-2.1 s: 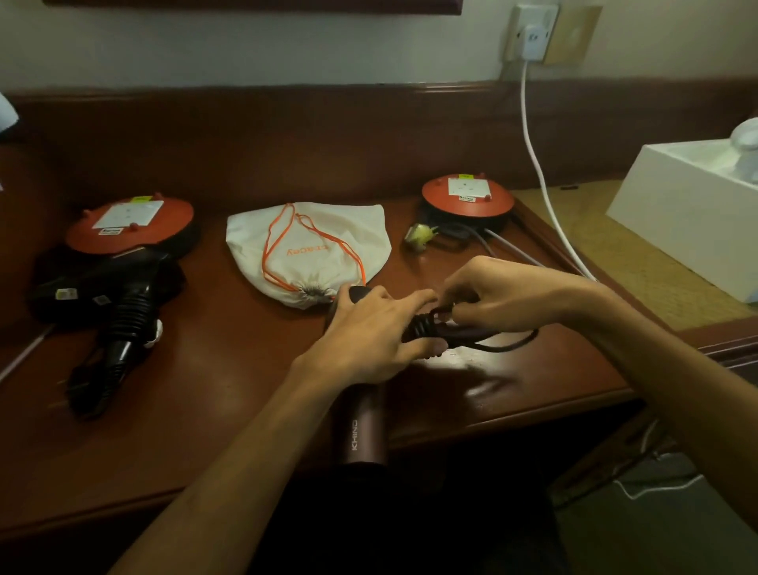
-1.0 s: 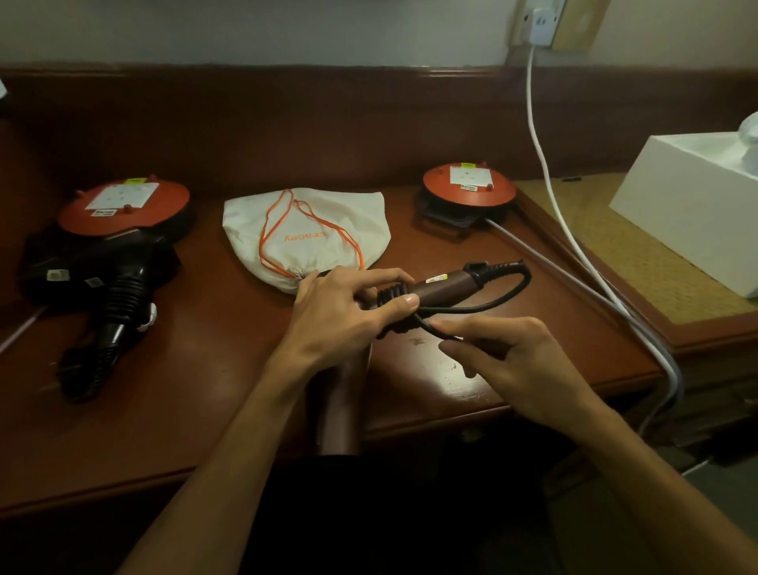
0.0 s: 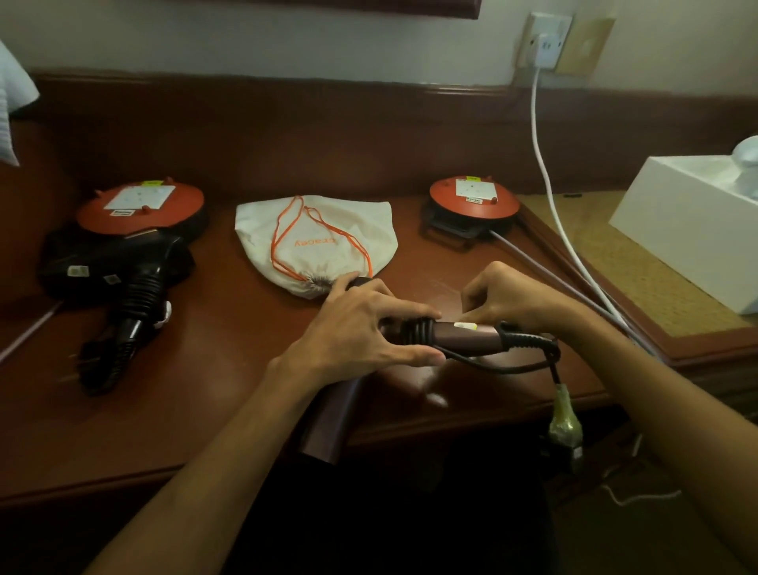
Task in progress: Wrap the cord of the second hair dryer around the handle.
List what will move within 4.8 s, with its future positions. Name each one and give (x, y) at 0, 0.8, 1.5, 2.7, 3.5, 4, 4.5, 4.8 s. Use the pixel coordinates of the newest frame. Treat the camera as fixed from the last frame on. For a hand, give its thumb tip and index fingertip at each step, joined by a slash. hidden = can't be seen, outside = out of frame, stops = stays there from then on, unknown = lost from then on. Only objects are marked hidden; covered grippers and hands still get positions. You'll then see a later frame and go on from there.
metallic purple hair dryer with black cord: (373, 350) (378, 347) (360, 339) (368, 355) (362, 354) (362, 361) (368, 354) (370, 356)
left hand: (442, 353)/(441, 305) (457, 341)/(444, 258) (411, 298)/(413, 273) (445, 349)/(429, 296) (426, 320)/(418, 301) (431, 343)/(429, 287) (448, 329)/(429, 283) (458, 322)/(431, 291)
right hand: (456, 326)/(474, 330) (444, 320)/(453, 340) (457, 352)/(451, 374) (444, 322)/(448, 320) (435, 330)/(421, 303) (455, 345)/(473, 320) (491, 309)/(501, 268) (498, 297)/(501, 265)

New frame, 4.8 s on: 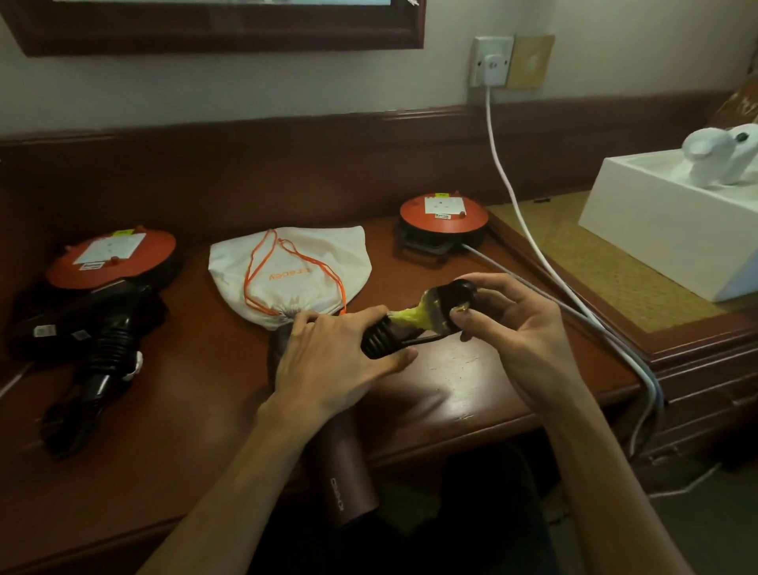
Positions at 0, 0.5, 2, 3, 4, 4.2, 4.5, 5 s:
metallic purple hair dryer with black cord: (338, 389) (342, 388) (342, 380) (341, 375) (318, 364) (317, 364) (315, 358) (307, 357)
left hand: (422, 345)/(396, 314) (416, 344)/(397, 321) (413, 345)/(390, 306) (418, 353)/(402, 285) (408, 352)/(419, 287) (406, 361)/(417, 297) (402, 356)/(403, 313) (392, 347)/(408, 299)
right hand: (458, 316)/(459, 283) (474, 337)/(448, 356) (468, 308)/(440, 327) (455, 300)/(448, 318) (445, 289)/(453, 321) (435, 318)/(447, 319) (437, 332)/(430, 321) (432, 310)/(420, 321)

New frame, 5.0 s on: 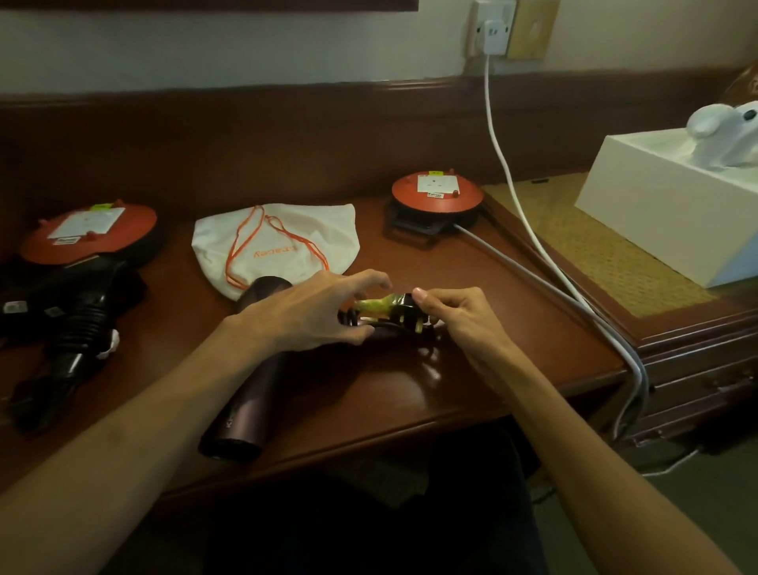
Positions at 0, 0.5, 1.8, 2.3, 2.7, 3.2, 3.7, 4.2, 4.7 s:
metallic purple hair dryer with black cord: (287, 338) (284, 336) (281, 329) (279, 331) (281, 330) (280, 327) (282, 324) stops
left hand: (374, 329)/(392, 280) (371, 330)/(378, 293) (372, 315)/(375, 286) (378, 312)/(395, 262) (384, 315)/(393, 263) (384, 311)/(389, 267) (382, 300)/(384, 279) (379, 298)/(382, 275) (385, 296)/(387, 273)
right hand: (417, 291)/(404, 303) (413, 289)/(401, 291) (395, 329)/(396, 281) (399, 313)/(396, 260) (402, 318)/(391, 267) (400, 321)/(394, 277) (398, 302)/(388, 271) (407, 294)/(400, 271) (409, 292)/(405, 270)

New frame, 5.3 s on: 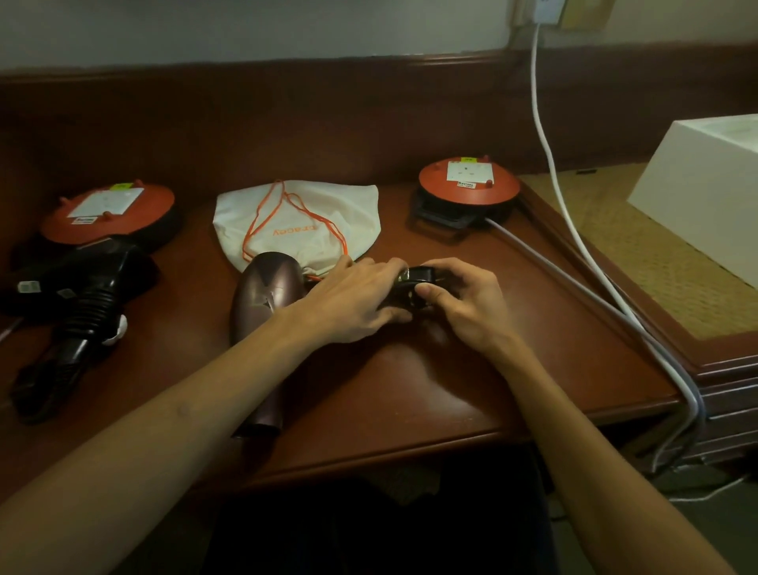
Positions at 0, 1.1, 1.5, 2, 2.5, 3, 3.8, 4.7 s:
metallic purple hair dryer with black cord: (296, 314) (296, 311) (296, 310) (297, 308) (298, 308) (302, 308) (303, 307) (320, 302)
left hand: (413, 310)/(407, 274) (407, 302)/(416, 257) (403, 296)/(413, 261) (405, 287)/(414, 257) (411, 287)/(415, 254) (420, 282)/(415, 264) (422, 283)/(417, 258) (440, 270)/(429, 258)
right hand: (422, 287)/(421, 270) (425, 259)/(419, 269) (434, 302)/(426, 266) (431, 291)/(427, 265) (435, 280)/(435, 259) (434, 279)/(434, 261) (433, 276)/(429, 269) (459, 261)/(451, 264)

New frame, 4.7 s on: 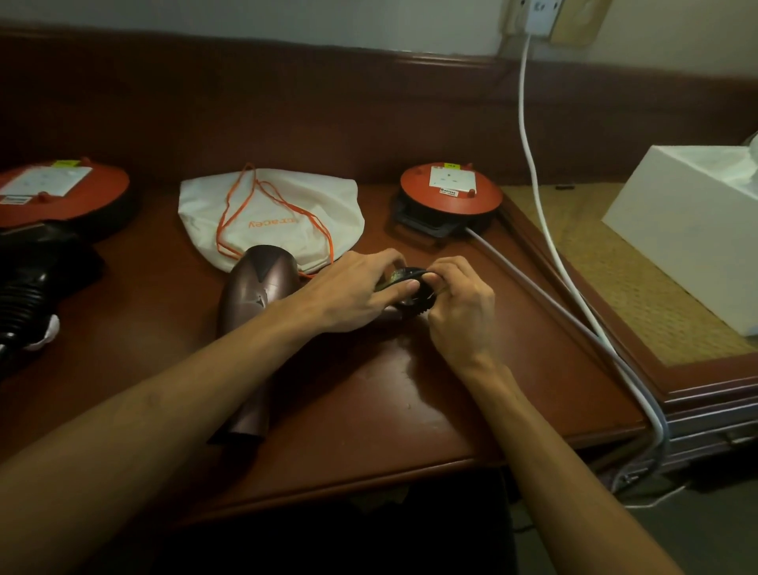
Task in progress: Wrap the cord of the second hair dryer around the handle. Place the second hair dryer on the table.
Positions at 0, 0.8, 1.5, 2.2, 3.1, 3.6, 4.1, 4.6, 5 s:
metallic purple hair dryer with black cord: (287, 311) (286, 311) (285, 309) (285, 310) (285, 308) (365, 298) (475, 264) (481, 263) (481, 263)
left hand: (418, 283)/(407, 268) (415, 286)/(403, 270) (420, 294)/(414, 266) (411, 288)/(401, 284) (305, 319)/(248, 234) (375, 304)/(345, 240) (469, 270)/(467, 215) (324, 253)/(320, 235) (263, 265)/(263, 256)
right hand: (438, 274)/(429, 277) (436, 275)/(421, 276) (432, 290)/(420, 271) (439, 277)/(421, 271) (384, 289)/(408, 309) (402, 330)/(395, 288) (488, 292)/(499, 264) (476, 292)/(492, 258) (265, 264)/(271, 252)

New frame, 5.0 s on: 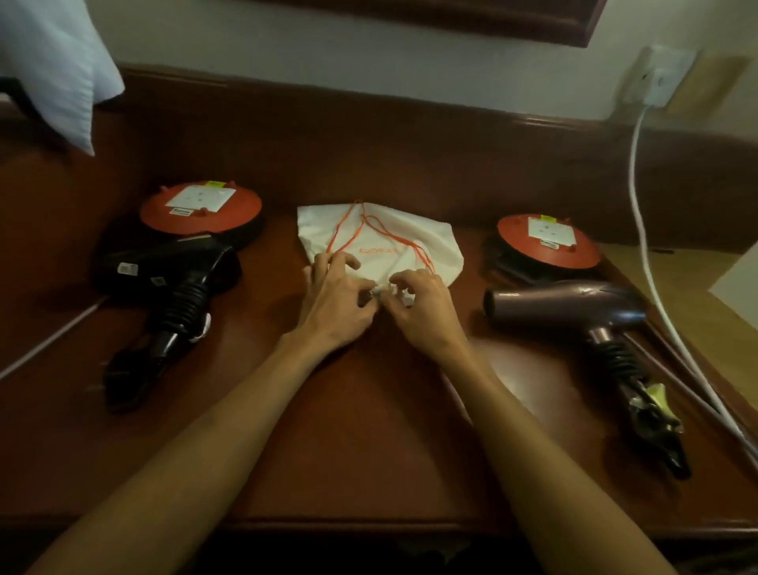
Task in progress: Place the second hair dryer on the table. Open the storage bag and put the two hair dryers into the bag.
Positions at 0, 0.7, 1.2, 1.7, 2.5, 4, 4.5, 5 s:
metallic purple hair dryer with black cord: (592, 322) (592, 322) (592, 322) (592, 322) (592, 322) (581, 323) (590, 330) (434, 366)
white drawstring bag with orange cord: (379, 248) (382, 251) (377, 252) (373, 263) (364, 265) (361, 283) (352, 276) (366, 296)
left hand: (379, 294)/(376, 285) (369, 287)/(369, 274) (318, 272)/(339, 254) (321, 271)/(330, 241) (262, 308)/(287, 274) (437, 332)/(427, 322) (441, 276)/(432, 276) (493, 276)/(486, 276)
right hand: (384, 293)/(388, 283) (402, 294)/(402, 287) (411, 286)/(397, 295) (406, 311)/(409, 259) (456, 294)/(458, 284) (585, 358)/(615, 307) (594, 395)/(621, 320) (485, 437)/(471, 338)

